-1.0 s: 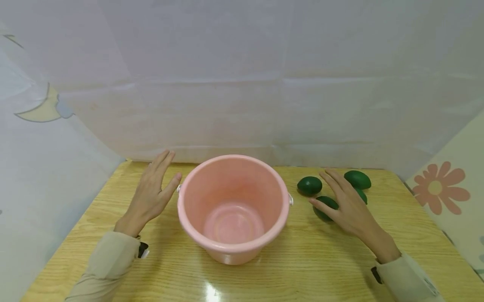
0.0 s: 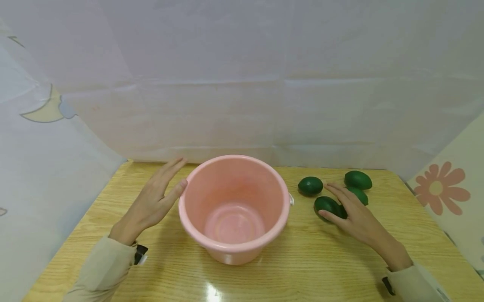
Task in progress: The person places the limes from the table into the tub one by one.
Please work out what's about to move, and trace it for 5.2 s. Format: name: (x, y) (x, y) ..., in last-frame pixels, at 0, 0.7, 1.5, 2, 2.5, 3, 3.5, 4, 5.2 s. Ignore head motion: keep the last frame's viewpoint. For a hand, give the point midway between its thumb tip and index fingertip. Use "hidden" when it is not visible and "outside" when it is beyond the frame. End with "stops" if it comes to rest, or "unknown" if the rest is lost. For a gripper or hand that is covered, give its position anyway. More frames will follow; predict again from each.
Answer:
green lime: (327, 208) (327, 208) (327, 208) (327, 208) (326, 210) (324, 203) (321, 200) (312, 190) (271, 185)
left hand: (190, 171) (198, 179) (202, 185) stops
right hand: (328, 199) (329, 203) (329, 204) (327, 207) (325, 209) (326, 204) (323, 201) (318, 192) (275, 189)

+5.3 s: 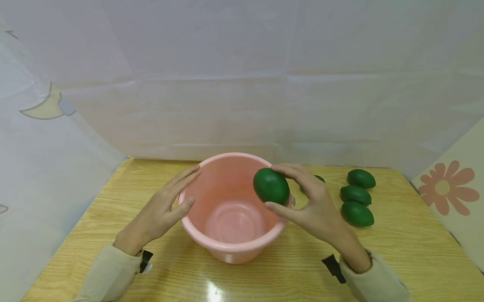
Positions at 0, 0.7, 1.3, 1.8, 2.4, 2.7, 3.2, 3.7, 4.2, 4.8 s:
green lime: (271, 187) (257, 190) (253, 195) (253, 197) (253, 200) (232, 202) stops
right hand: (274, 190) (259, 193) (254, 197) (255, 200) (256, 202) (256, 198) (256, 198) (261, 194) (275, 187) (288, 182)

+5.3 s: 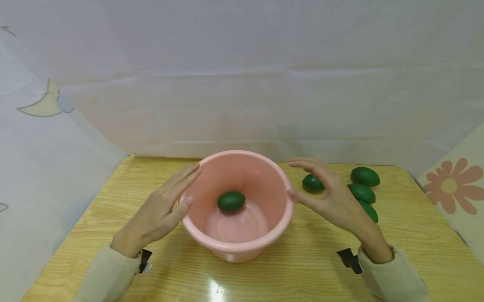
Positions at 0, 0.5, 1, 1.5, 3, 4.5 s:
right hand: (294, 180) (300, 180) (305, 181) (307, 183) (311, 180) (314, 182)

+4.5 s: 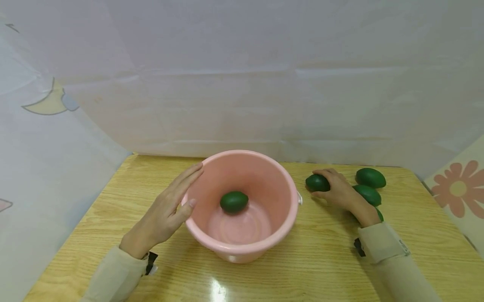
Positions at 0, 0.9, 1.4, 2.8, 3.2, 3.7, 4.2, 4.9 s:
green lime: (318, 184) (314, 189) (316, 190) (320, 189) (319, 185) (317, 182) (315, 180) (309, 174)

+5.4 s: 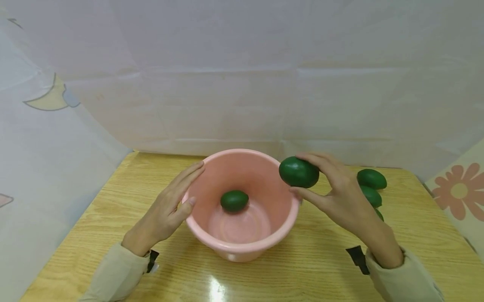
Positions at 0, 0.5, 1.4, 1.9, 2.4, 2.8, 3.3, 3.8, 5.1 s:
green lime: (299, 172) (286, 174) (265, 179) (257, 183) (252, 185) (252, 189) (254, 194) (255, 195) (265, 223)
right hand: (301, 176) (289, 178) (266, 184) (257, 187) (252, 191) (251, 194) (254, 199) (255, 200) (254, 187)

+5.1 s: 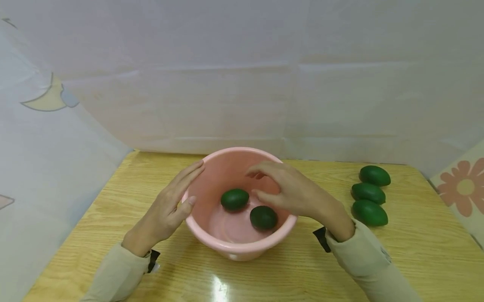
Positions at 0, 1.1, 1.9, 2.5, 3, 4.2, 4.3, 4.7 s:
right hand: (254, 186) (281, 185) (305, 186) (315, 189) (324, 193) (341, 207) (341, 209) (344, 212)

